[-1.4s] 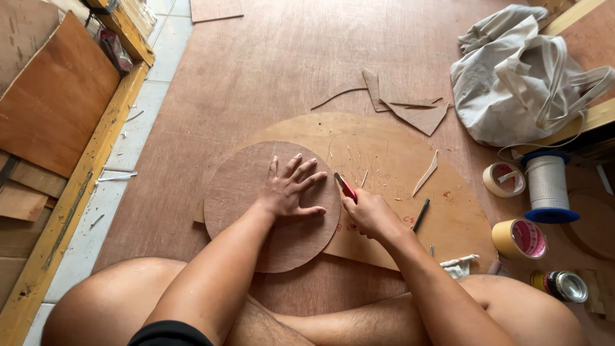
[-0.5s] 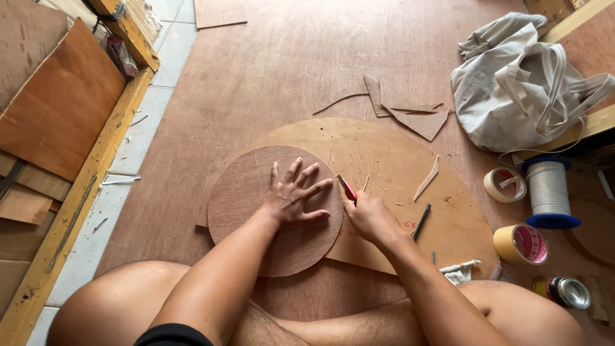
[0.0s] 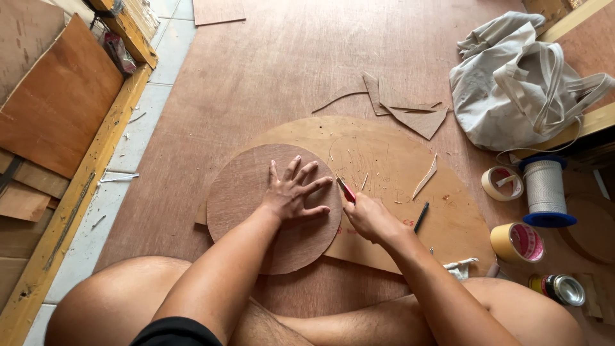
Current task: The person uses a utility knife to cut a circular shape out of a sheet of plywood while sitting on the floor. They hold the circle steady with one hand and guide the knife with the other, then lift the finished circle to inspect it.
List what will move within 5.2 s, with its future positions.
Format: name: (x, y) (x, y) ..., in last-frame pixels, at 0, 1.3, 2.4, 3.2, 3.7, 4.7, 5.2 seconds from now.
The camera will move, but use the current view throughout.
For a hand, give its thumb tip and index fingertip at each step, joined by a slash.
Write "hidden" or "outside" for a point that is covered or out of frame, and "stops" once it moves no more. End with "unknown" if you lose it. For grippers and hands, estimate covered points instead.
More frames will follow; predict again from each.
red utility knife: (349, 194) (379, 189) (352, 204) (351, 199) (363, 201) (353, 192) (353, 193)
left hand: (327, 212)/(327, 180) (313, 176)/(302, 150) (333, 207)/(330, 174) (331, 201)/(325, 171) (330, 198)/(323, 170) (334, 210)/(330, 173) (334, 209)/(335, 176)
right hand: (343, 204)/(350, 215) (371, 196)/(369, 205) (348, 214)/(356, 223) (344, 210)/(354, 219) (360, 219)/(368, 227) (348, 199)/(357, 205) (339, 198)/(347, 206)

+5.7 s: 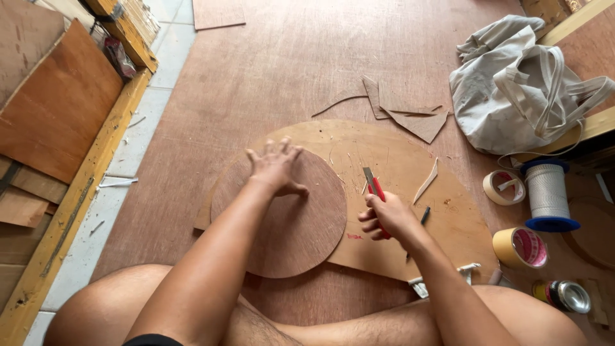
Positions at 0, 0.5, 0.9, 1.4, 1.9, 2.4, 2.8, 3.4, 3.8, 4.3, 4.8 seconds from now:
round plywood disc: (279, 211) (265, 229) (295, 217) (306, 174) (322, 132) (335, 174) (342, 174) (320, 158) (311, 161) (311, 162) (302, 167)
red utility knife: (376, 191) (366, 192) (378, 176) (401, 163) (434, 153) (431, 168) (437, 176) (435, 173) (427, 173) (423, 169) (412, 170)
left hand: (309, 196)/(302, 150) (295, 180)/(271, 152) (322, 150)/(301, 154) (323, 114)/(314, 105) (352, 111)/(359, 116) (301, 106)/(289, 135) (247, 82)/(296, 119) (263, 124)/(262, 120) (254, 132)/(252, 129) (288, 142)/(284, 124) (329, 188)/(307, 155)
right hand: (367, 197)/(364, 204) (352, 194)/(352, 197) (352, 184)/(363, 183) (377, 163)/(387, 166) (409, 151)/(415, 155) (406, 163)/(416, 168) (415, 168)/(427, 171) (412, 169)/(423, 171) (403, 169)/(413, 171) (399, 170)/(406, 167) (393, 172)/(401, 169)

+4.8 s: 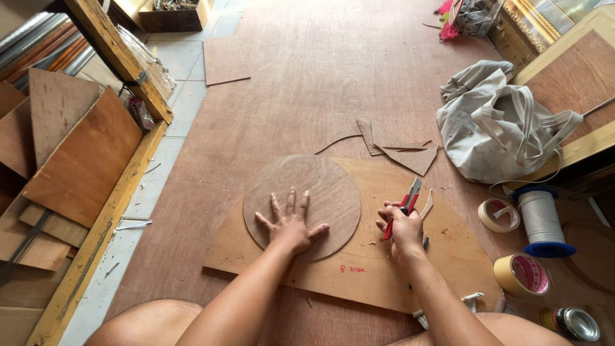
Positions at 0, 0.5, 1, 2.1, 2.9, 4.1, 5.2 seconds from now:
round plywood disc: (302, 207) (316, 217) (264, 231) (273, 233) (274, 235) (276, 241) (278, 244)
red utility knife: (406, 205) (390, 205) (376, 212) (363, 228) (344, 230) (346, 235) (345, 220)
left hand: (328, 225)/(306, 195) (352, 251)/(355, 229) (323, 218)/(311, 195) (318, 213)/(295, 190) (327, 232)/(320, 205) stops
right hand: (389, 207)/(396, 204) (381, 205)/(382, 207) (367, 211)/(370, 215) (361, 238)/(363, 247) (342, 240)/(348, 250) (341, 243)/(348, 253) (341, 230)/(349, 234)

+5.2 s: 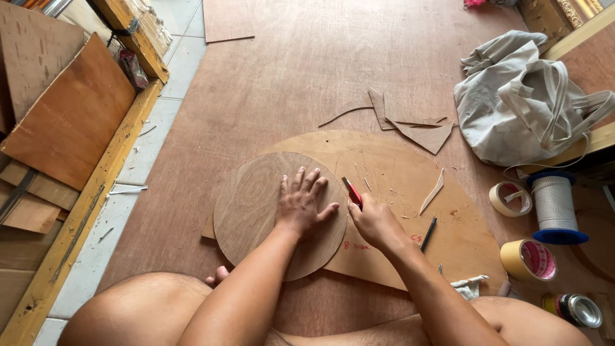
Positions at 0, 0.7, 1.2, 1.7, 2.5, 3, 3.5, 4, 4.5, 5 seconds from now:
red utility knife: (355, 195) (354, 207) (378, 198) (354, 199) (356, 200) (359, 209) (377, 187) (377, 185) (375, 182) (356, 192)
left hand: (335, 205)/(326, 182) (334, 205)/(325, 181) (338, 199)/(329, 176) (336, 217)/(334, 190) (336, 218)/(335, 191) (337, 213)/(333, 187) (329, 198)/(325, 176) (329, 198)/(323, 175) (334, 209)/(327, 176) (334, 210)/(324, 176)
right hand: (350, 205)/(357, 210) (350, 216)/(355, 225) (374, 209)/(374, 215) (352, 208)/(357, 218) (356, 210)/(357, 221) (355, 218)/(362, 230) (378, 193)/(386, 174) (366, 192)/(382, 181) (377, 179)/(385, 179) (355, 202)/(357, 189)

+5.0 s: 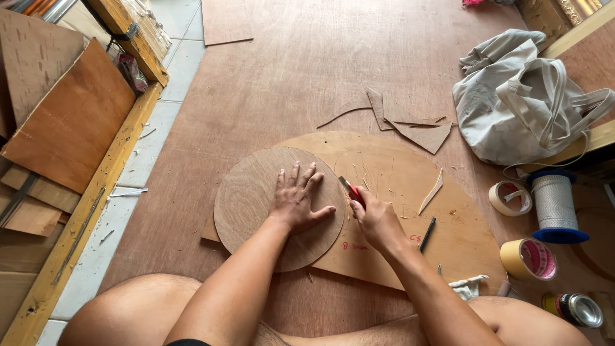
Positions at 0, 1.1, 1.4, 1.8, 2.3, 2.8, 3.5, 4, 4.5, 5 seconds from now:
red utility knife: (354, 193) (356, 196) (358, 198) (363, 194) (361, 207) (369, 183) (362, 190) (362, 190) (368, 187) (356, 192)
left hand: (332, 211)/(322, 177) (337, 221)/(331, 186) (337, 221)/(331, 187) (338, 222)/(331, 187) (337, 211)/(327, 181) (331, 208)/(328, 178) (341, 199)/(345, 183) (355, 219)/(357, 209) (349, 194)/(344, 169) (332, 220)/(334, 185)
right hand: (352, 203)/(355, 190) (357, 207)/(357, 193) (360, 211)/(359, 195) (364, 205)/(364, 190) (361, 215)/(361, 206) (369, 193)/(370, 178) (364, 200)/(364, 187) (362, 199)/(363, 186) (366, 196)/(367, 181) (357, 205)/(356, 186)

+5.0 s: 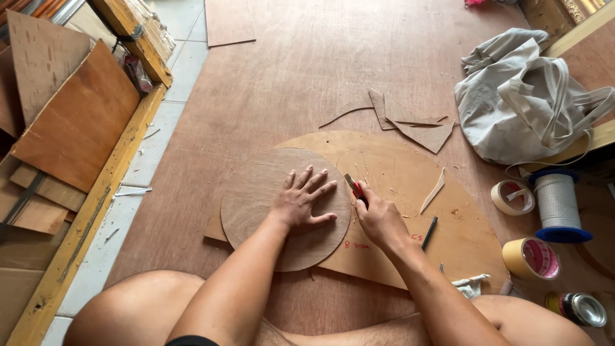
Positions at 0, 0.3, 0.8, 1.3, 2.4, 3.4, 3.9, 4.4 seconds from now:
round plywood disc: (285, 209) (285, 209) (285, 209) (284, 207) (328, 141) (360, 122) (371, 130) (381, 153)
red utility knife: (357, 190) (357, 195) (366, 188) (363, 206) (426, 181) (437, 181) (450, 181) (471, 187)
left hand: (334, 219)/(336, 184) (334, 218)/(335, 183) (334, 217)/(335, 183) (333, 204)/(328, 172) (269, 128)/(275, 137) (299, 132)/(304, 137) (309, 141)/(314, 144) (304, 145)/(318, 144)
right hand: (359, 203)/(358, 184) (359, 206)/(356, 187) (366, 204)/(364, 183) (366, 215)/(362, 202) (399, 179)/(410, 182) (408, 179)/(422, 180) (422, 176)/(437, 179) (438, 183)/(455, 189)

